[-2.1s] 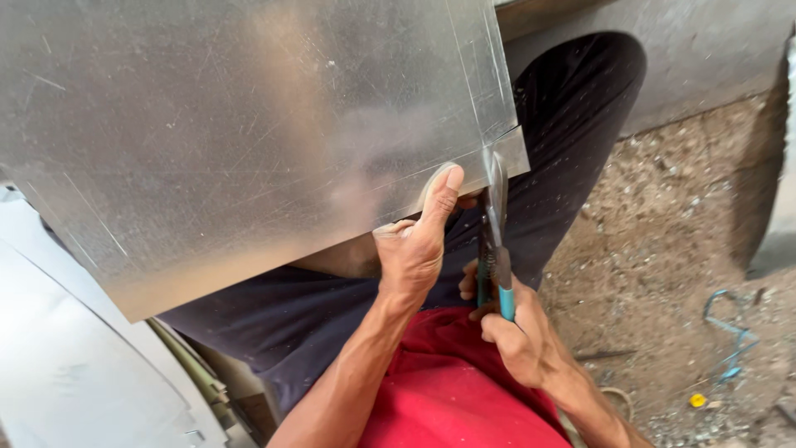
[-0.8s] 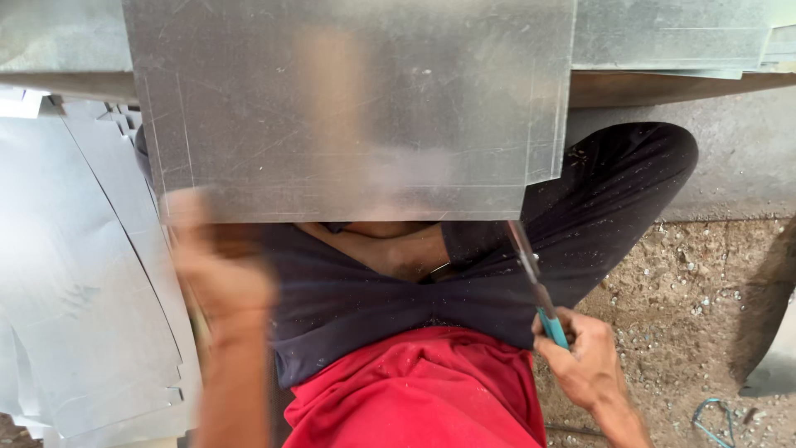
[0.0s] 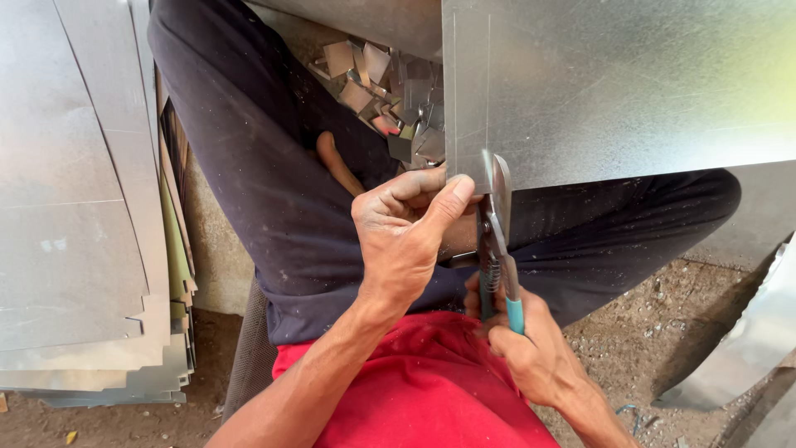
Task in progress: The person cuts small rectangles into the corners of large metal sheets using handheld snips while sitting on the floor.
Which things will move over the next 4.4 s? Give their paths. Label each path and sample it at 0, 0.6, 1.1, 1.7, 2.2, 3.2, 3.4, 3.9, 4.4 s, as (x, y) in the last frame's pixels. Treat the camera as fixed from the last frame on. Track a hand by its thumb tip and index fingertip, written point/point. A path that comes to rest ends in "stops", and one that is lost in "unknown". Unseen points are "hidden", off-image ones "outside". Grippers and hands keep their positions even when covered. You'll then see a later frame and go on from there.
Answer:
teal-handled tin snips: (496, 236) (510, 260) (586, 284) (588, 273) (566, 284) (540, 251) (537, 248) (618, 240) (521, 190)
plain metal sheet: (634, 75) hidden (726, 90) (736, 106) (750, 66) hidden hidden hidden hidden
plain metal sheet: hidden hidden hidden hidden hidden outside outside (650, 8) outside
left hand: (458, 190)/(461, 179) (480, 86)/(475, 141) (613, 221)/(605, 204) (613, 227)/(604, 208) (637, 209)/(619, 194) (372, 40)/outside outside (285, 110)/(294, 104) (234, 280)/(202, 234)
right hand: (498, 333)/(474, 295) (518, 333)/(511, 322) (548, 359)/(528, 312) (549, 325)/(535, 316) (558, 337)/(551, 328) (523, 295)/(520, 282) (521, 298)/(517, 282) (609, 307)/(576, 289) (515, 322)/(481, 290)

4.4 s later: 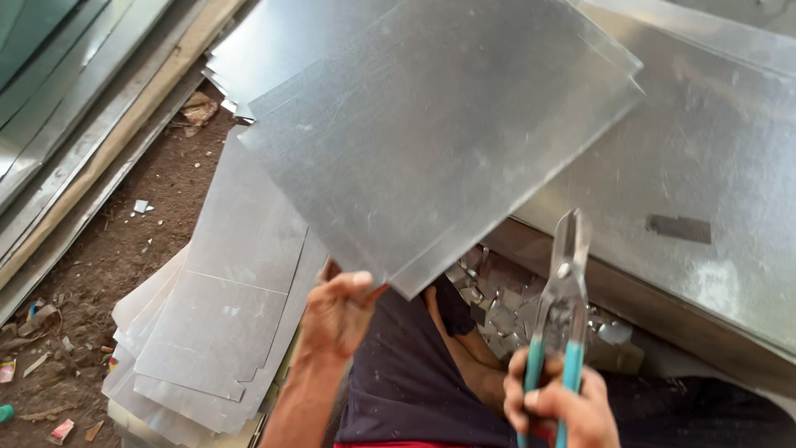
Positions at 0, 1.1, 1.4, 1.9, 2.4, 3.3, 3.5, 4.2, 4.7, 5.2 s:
teal-handled tin snips: (563, 292) (510, 378) (544, 421) (573, 378) (578, 396) (550, 365) (544, 334) (557, 340) (583, 361) (634, 407)
plain metal sheet: (442, 131) (326, 20) (326, 20) hidden hidden hidden hidden hidden hidden hidden
metal sheet with small white spot: (678, 187) (678, 187) (678, 187) (678, 187) (678, 187) (681, 221) (670, 231) (662, 236) (575, 208) (527, 217)
small dark metal template piece: (679, 229) (679, 229) (655, 368) outside outside hidden hidden hidden hidden hidden
left hand: (351, 277)/(348, 243) (658, 287)/(679, 212) (685, 408)/(720, 407) outside (717, 190)/(730, 136) (524, 260)/(530, 256) (526, 268)/(532, 266) (539, 249)/(544, 250) (533, 224)/(527, 261) (649, 347)/(647, 338)
right hand: (540, 400)/(516, 369) (491, 426)/(484, 417) outside/(504, 443) outside/(518, 447) (553, 447)/(537, 434) outside/(523, 429) (532, 420)/(515, 379) (542, 404)/(536, 401) (586, 438)/(557, 421) outside/(578, 415)

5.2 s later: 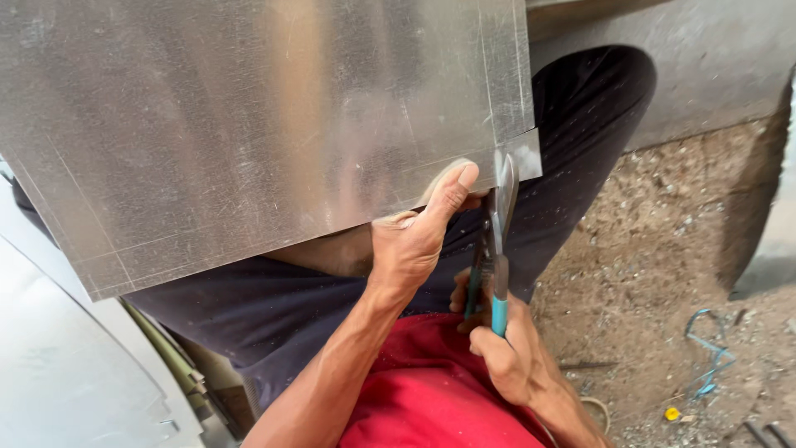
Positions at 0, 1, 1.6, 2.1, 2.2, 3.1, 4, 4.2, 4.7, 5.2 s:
teal-handled tin snips: (498, 239) (527, 252) (417, 256) (385, 234) (389, 234) (500, 243) (491, 229) (497, 241) (491, 234) (363, 255)
metal sheet with small white spot: (274, 118) (265, 109) (418, 33) (401, 46) (400, 53) (244, 111) (230, 121) (202, 122) (158, 130) (333, 41)
left hand: (465, 187)/(463, 168) (488, 217)/(490, 202) (298, 224)/(302, 209) (294, 219)/(298, 205) (295, 217)/(297, 204) (442, 170)/(441, 154) (435, 159)/(429, 169) (456, 159)/(456, 158) outside (213, 233)/(220, 218)
right hand: (479, 333)/(461, 285) (513, 312)/(509, 312) (450, 358)/(425, 326) (413, 333)/(394, 295) (418, 328)/(403, 301) (484, 339)/(463, 289) (509, 285)/(507, 278) (504, 302)/(499, 290) (494, 309)/(485, 305) (392, 350)/(369, 321)

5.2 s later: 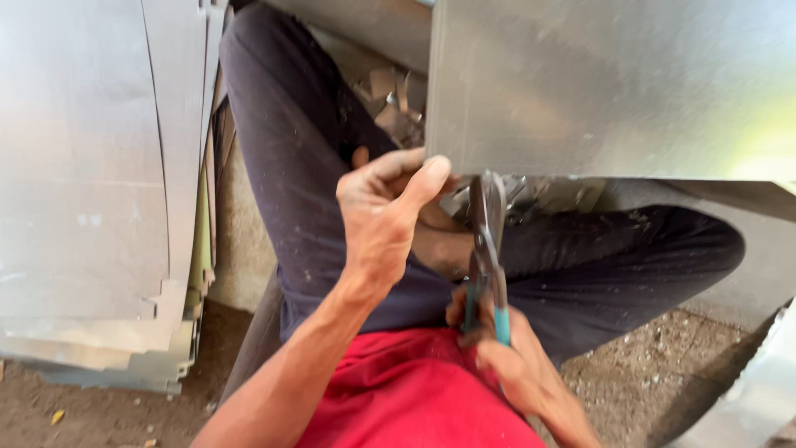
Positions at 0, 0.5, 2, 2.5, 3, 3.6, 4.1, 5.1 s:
teal-handled tin snips: (488, 255) (475, 222) (600, 299) (592, 319) (584, 318) (522, 247) (522, 249) (599, 284)
metal sheet with small white spot: (622, 85) (601, 93) (456, 83) (451, 73) (498, 90) (660, 135) (655, 136) (417, 87)
left hand: (432, 169)/(437, 159) (440, 166)/(441, 154) (645, 246)/(639, 231) (653, 237)/(638, 225) (400, 57)/(419, 65) (511, 182)/(514, 173) (558, 89)/(524, 136) (619, 234)/(613, 216)
right hand: (480, 349)/(454, 313) (470, 320)/(453, 288) (558, 368)/(548, 322) (584, 370)/(580, 362) (548, 370)/(537, 361) (505, 332)/(487, 284) (506, 320)/(503, 322) (562, 351)/(551, 310)

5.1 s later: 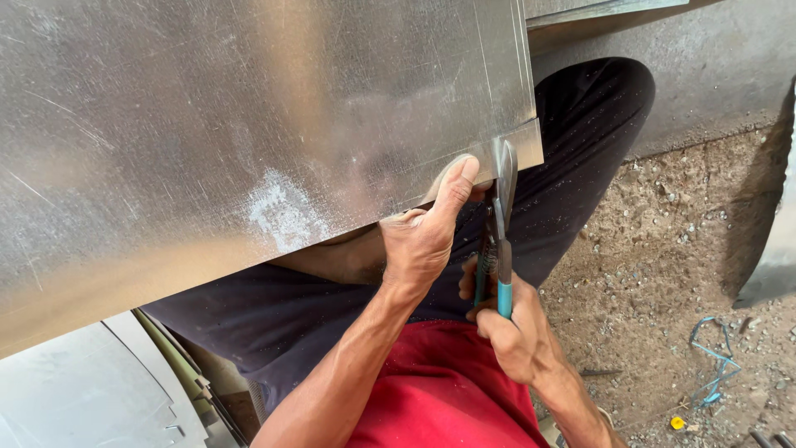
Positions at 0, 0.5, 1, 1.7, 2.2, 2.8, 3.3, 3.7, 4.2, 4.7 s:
teal-handled tin snips: (500, 227) (488, 240) (500, 259) (504, 242) (511, 248) (463, 260) (384, 245) (388, 233) (397, 235) (487, 234)
metal sheet with small white spot: (261, 131) (192, 100) (172, 43) (744, 198) (697, 191) stops
metal sheet with large white stain: hidden hidden outside outside outside outside (253, 56) (245, 69) (193, 87) (235, 113)
left hand: (466, 179)/(460, 160) (400, 174)/(410, 177) (336, 210)/(324, 186) (754, 323)/(718, 306) outside (247, 208)/(258, 202) (273, 223)/(282, 206) (271, 216)/(277, 198) (185, 113)/(235, 180) (438, 171)/(439, 155)
right hand: (489, 317)/(470, 276) (522, 300)/(527, 285) (494, 321)/(490, 319) (489, 301)/(478, 297) (501, 315)/(485, 309) (473, 330)/(459, 328) (417, 338)/(386, 298) (415, 321)/(399, 299) (428, 310)/(431, 307) (475, 334)/(451, 284)

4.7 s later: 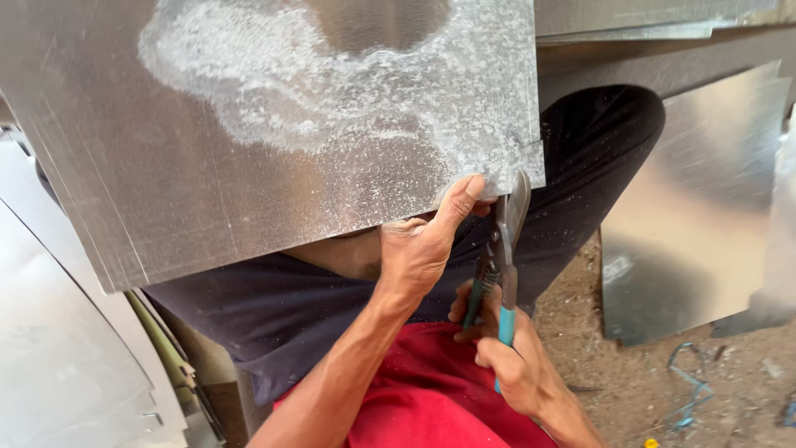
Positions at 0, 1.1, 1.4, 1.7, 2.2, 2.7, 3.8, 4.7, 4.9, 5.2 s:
teal-handled tin snips: (502, 255) (502, 254) (493, 264) (429, 272) (410, 245) (436, 251) (499, 229) (492, 245) (449, 254) (368, 257)
metal sheet with large white stain: (286, 124) (250, 136) (212, 170) (378, 98) (358, 104) (347, 118) (287, 127) (165, 141) (299, 95) (222, 119)
left hand: (467, 193)/(468, 178) (455, 220)/(449, 203) (33, 228)/(64, 196) (320, 236)/(323, 220) (326, 224)/(329, 218) (286, 119)/(303, 181) (474, 177)/(468, 160) outside (236, 206)/(247, 210) (225, 235)/(229, 216)
right hand: (488, 351)/(463, 300) (503, 319)/(495, 316) (492, 332)/(484, 331) (453, 369)/(423, 333) (440, 342)/(423, 310) (460, 325)/(460, 321) (479, 307)/(469, 296) (494, 315)/(489, 312) (464, 327)/(453, 319) (396, 356)/(369, 317)

